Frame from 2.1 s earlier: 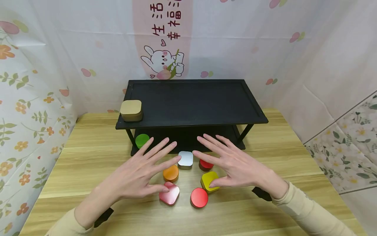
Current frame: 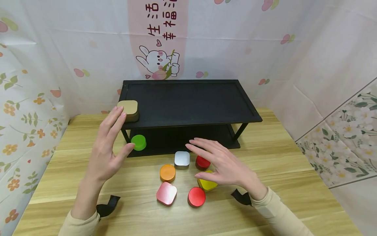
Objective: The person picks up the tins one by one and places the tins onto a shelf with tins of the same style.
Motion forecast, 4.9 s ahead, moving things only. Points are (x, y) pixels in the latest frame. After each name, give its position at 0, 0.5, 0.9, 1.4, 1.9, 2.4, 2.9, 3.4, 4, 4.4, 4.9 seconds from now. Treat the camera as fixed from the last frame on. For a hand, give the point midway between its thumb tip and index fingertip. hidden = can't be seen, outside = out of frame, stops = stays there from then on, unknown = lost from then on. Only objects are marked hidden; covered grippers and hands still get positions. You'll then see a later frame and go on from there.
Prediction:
left hand: (131, 130) (121, 122) (116, 118) (113, 116) (115, 115) (116, 114) (115, 114) (115, 114) (115, 116) (116, 118) (116, 119)
right hand: (193, 163) (191, 162) (193, 161) (194, 161) (198, 162) (203, 164) (207, 168) (209, 174) (210, 178) (211, 180) (211, 182)

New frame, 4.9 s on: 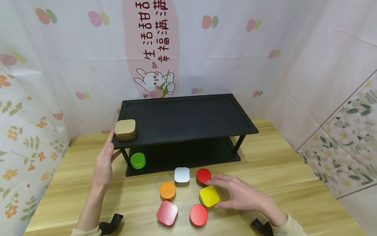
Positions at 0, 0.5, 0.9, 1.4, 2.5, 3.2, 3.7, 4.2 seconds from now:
yellow square tin: (209, 197) (209, 197) (209, 197) (209, 197) (209, 191) (200, 183) (195, 179) (190, 174)
right hand: (211, 197) (212, 199) (212, 200) (211, 199) (210, 192) (201, 186) (196, 180) (191, 176)

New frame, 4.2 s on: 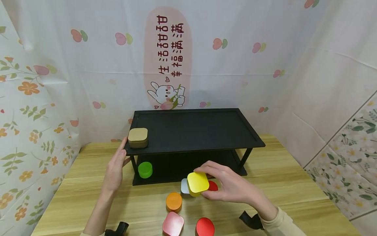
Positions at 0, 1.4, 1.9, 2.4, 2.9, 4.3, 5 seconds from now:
yellow square tin: (198, 184) (183, 157) (180, 148) (177, 139) (174, 135) stops
right hand: (200, 185) (185, 158) (182, 149) (179, 139) (176, 135) (173, 135) (176, 133)

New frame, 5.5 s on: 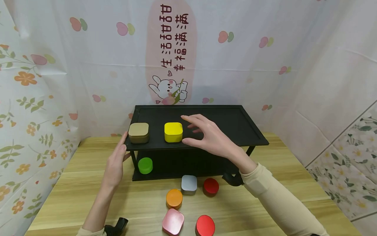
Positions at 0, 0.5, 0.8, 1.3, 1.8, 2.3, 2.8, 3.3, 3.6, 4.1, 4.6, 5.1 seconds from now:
right hand: (184, 130) (189, 134) (191, 140) (193, 152) (193, 164) (191, 169) (190, 174) (189, 176) (189, 178) (188, 183) stops

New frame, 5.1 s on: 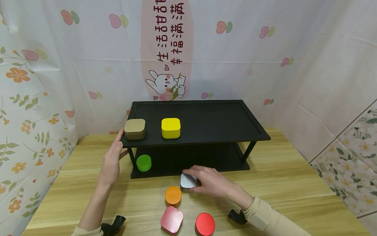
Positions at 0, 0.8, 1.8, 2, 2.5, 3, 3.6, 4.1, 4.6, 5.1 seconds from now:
silver square tin: (188, 182) (189, 180) (193, 178) (194, 176) (196, 175) (201, 168) (212, 153) (217, 140) (215, 132) (211, 126)
right hand: (187, 183) (189, 181) (193, 179) (194, 177) (195, 176) (200, 169) (212, 153) (216, 140) (215, 132) (210, 126)

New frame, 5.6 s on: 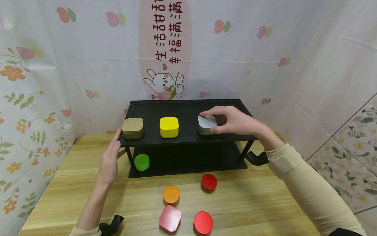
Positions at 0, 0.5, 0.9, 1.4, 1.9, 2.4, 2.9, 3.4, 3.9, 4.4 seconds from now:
right hand: (207, 124) (206, 125) (206, 125) (207, 124) (211, 123) (217, 122) (219, 126) (213, 136) (200, 148) (186, 163)

